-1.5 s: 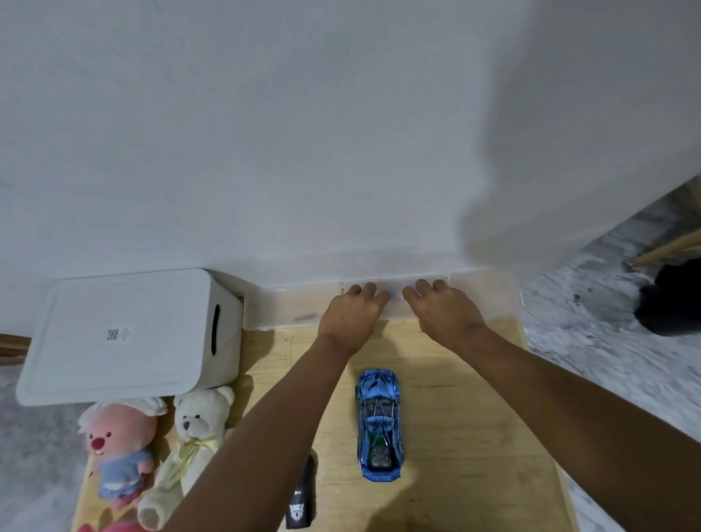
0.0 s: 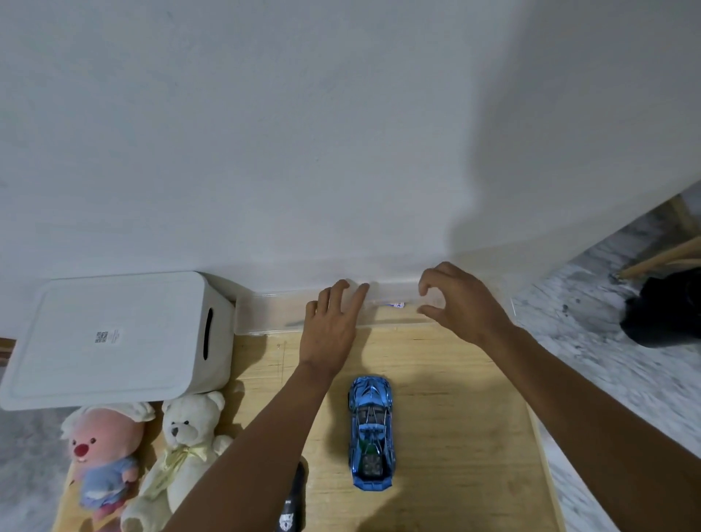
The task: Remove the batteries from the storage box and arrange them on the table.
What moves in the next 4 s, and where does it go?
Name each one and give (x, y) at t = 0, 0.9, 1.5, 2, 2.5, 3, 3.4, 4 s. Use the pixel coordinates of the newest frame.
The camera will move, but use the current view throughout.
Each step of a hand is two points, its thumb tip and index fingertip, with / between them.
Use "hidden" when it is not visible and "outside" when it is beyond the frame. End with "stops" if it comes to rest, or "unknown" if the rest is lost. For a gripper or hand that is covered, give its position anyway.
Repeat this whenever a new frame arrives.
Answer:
bunch of blue and white batteries: (393, 304) (393, 304) (393, 304) (390, 309) (381, 304) (392, 299) (382, 304) (369, 310)
left hand: (336, 339)/(357, 290) (365, 327)/(360, 273) stops
right hand: (420, 309)/(424, 295) (417, 331)/(427, 276) (424, 312)/(411, 300) (419, 311)/(412, 302) (383, 304)/(397, 300) (390, 304)/(402, 297) (380, 294)/(386, 303) (377, 307)/(381, 299)

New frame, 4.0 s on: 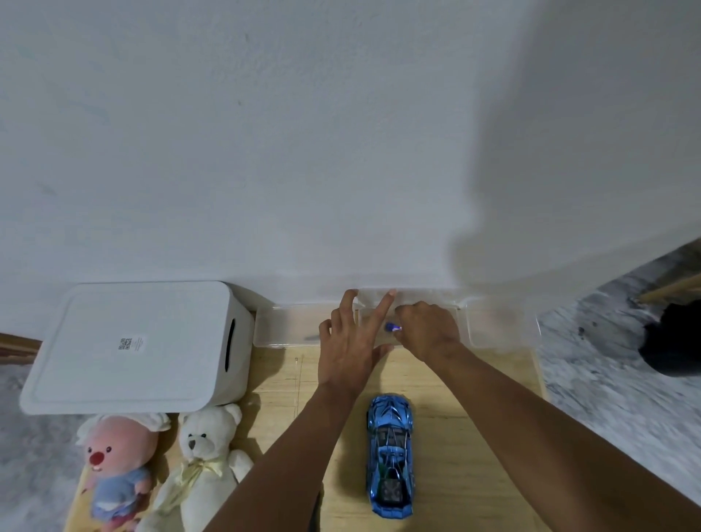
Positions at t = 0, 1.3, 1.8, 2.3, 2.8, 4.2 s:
bunch of blue and white batteries: (393, 327) (417, 369) (422, 368) (416, 363) (417, 359) (429, 384)
clear plastic box with hinged lid: (407, 301) (418, 310) stops
right hand: (399, 324)/(403, 315) (429, 368)/(424, 357) (421, 374)/(420, 359) (423, 385)/(416, 366) (443, 391)/(406, 366) (448, 314)/(441, 298)

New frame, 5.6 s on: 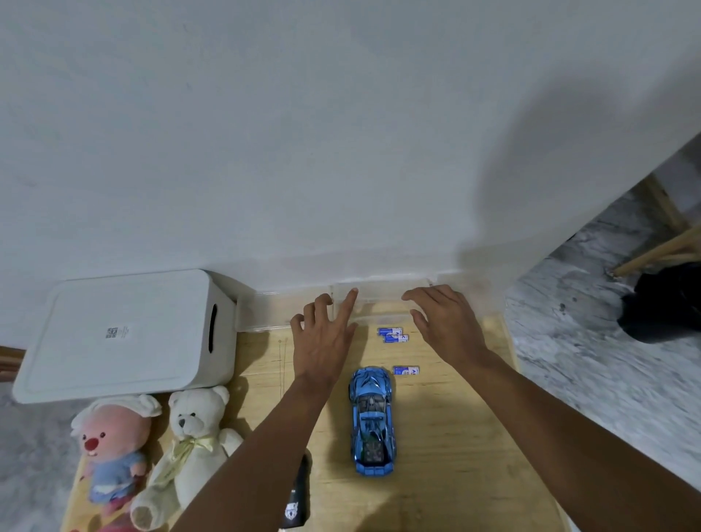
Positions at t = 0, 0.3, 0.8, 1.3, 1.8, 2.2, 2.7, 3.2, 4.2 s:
clear plastic box with hinged lid: (280, 308) (280, 308) (280, 308) (280, 308) (280, 308) (280, 308) (270, 306) (268, 305) (268, 289)
left hand: (350, 325)/(346, 290) (348, 325)/(343, 303) (349, 326)/(349, 307) (349, 326)/(351, 308) (348, 322)/(351, 305) (273, 332)/(273, 301) (249, 339)/(262, 314) (249, 372)/(263, 332) (274, 331)/(260, 281)
right hand: (419, 314)/(409, 300) (419, 325)/(404, 308) (422, 328)/(404, 311) (420, 318)/(401, 309) (424, 329)/(405, 315) (360, 322)/(349, 300) (336, 337)/(314, 316) (333, 338)/(316, 323) (313, 298)/(307, 296)

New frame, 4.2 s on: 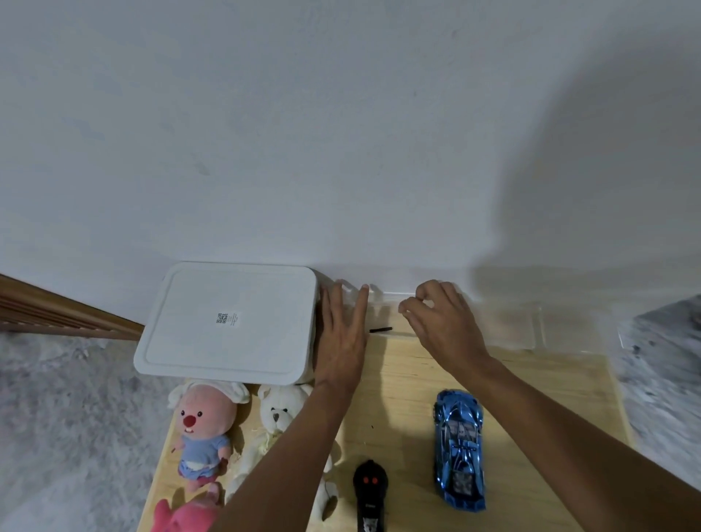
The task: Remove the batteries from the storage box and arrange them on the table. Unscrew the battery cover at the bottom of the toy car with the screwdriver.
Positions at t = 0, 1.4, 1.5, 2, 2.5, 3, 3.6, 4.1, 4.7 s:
clear plastic box with hinged lid: (383, 298) (377, 295) (376, 295) (378, 297) (385, 298) (381, 300) (377, 318) stops
left hand: (362, 337)/(359, 286) (358, 338)/(353, 284) (355, 337)/(353, 283) (355, 344)/(352, 282) (355, 344)/(352, 285) (367, 340)/(356, 285) (376, 355)/(361, 313) (404, 350)/(399, 313) (456, 477)/(456, 415)
right hand: (414, 311)/(408, 309) (398, 327)/(388, 324) (396, 325)/(389, 326) (397, 329)/(390, 327) (419, 288)/(415, 291) (408, 303)/(405, 290) (407, 338)/(395, 322) (457, 363)/(446, 334) (485, 464)/(476, 413)

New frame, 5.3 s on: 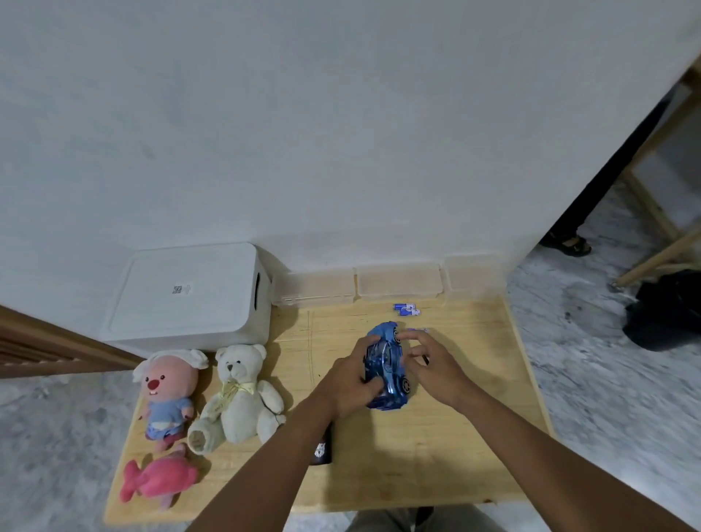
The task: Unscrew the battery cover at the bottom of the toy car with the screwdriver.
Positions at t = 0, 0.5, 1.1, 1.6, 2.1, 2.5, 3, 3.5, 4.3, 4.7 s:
blue toy car: (386, 366) (373, 328) (400, 318) (425, 315) (425, 313) (426, 318) (421, 312) (420, 313) (417, 314) (414, 315)
small black screwdriver: (424, 359) (419, 317) hidden hidden hidden hidden (447, 256) (446, 267) (444, 270) (441, 273)
left hand: (383, 375)/(381, 337) (364, 322)/(367, 294) (387, 310)/(386, 278) (419, 315)/(418, 285) (440, 333)/(416, 293) (441, 340)/(419, 303) (436, 335)/(411, 297) (435, 337)/(411, 297) (433, 338)/(407, 298) (431, 338)/(405, 299)
right hand: (401, 361)/(395, 340) (386, 314)/(384, 286) (399, 302)/(397, 283) (431, 302)/(431, 279) (430, 306)/(443, 277) (455, 259)/(446, 273) (439, 262)/(445, 254) (441, 275)/(452, 268) (439, 276)/(453, 269) (437, 280)/(451, 272)

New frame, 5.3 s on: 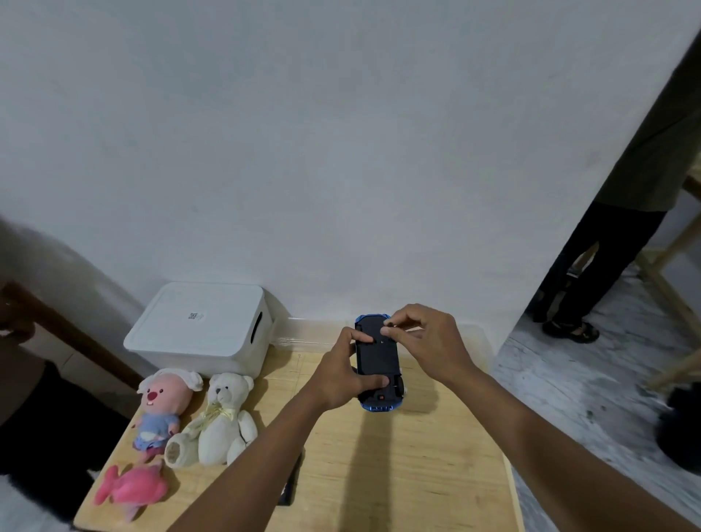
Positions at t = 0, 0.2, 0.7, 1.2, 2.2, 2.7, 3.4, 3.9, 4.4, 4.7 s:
right hand: (386, 331)/(388, 328) (391, 329)/(381, 321) (383, 325)/(386, 323) (390, 321)/(387, 317) (388, 320)/(392, 317) (392, 317)/(390, 313) (383, 323)/(382, 318) (388, 324)/(384, 317) (388, 326)/(386, 323) (383, 322)/(384, 320)

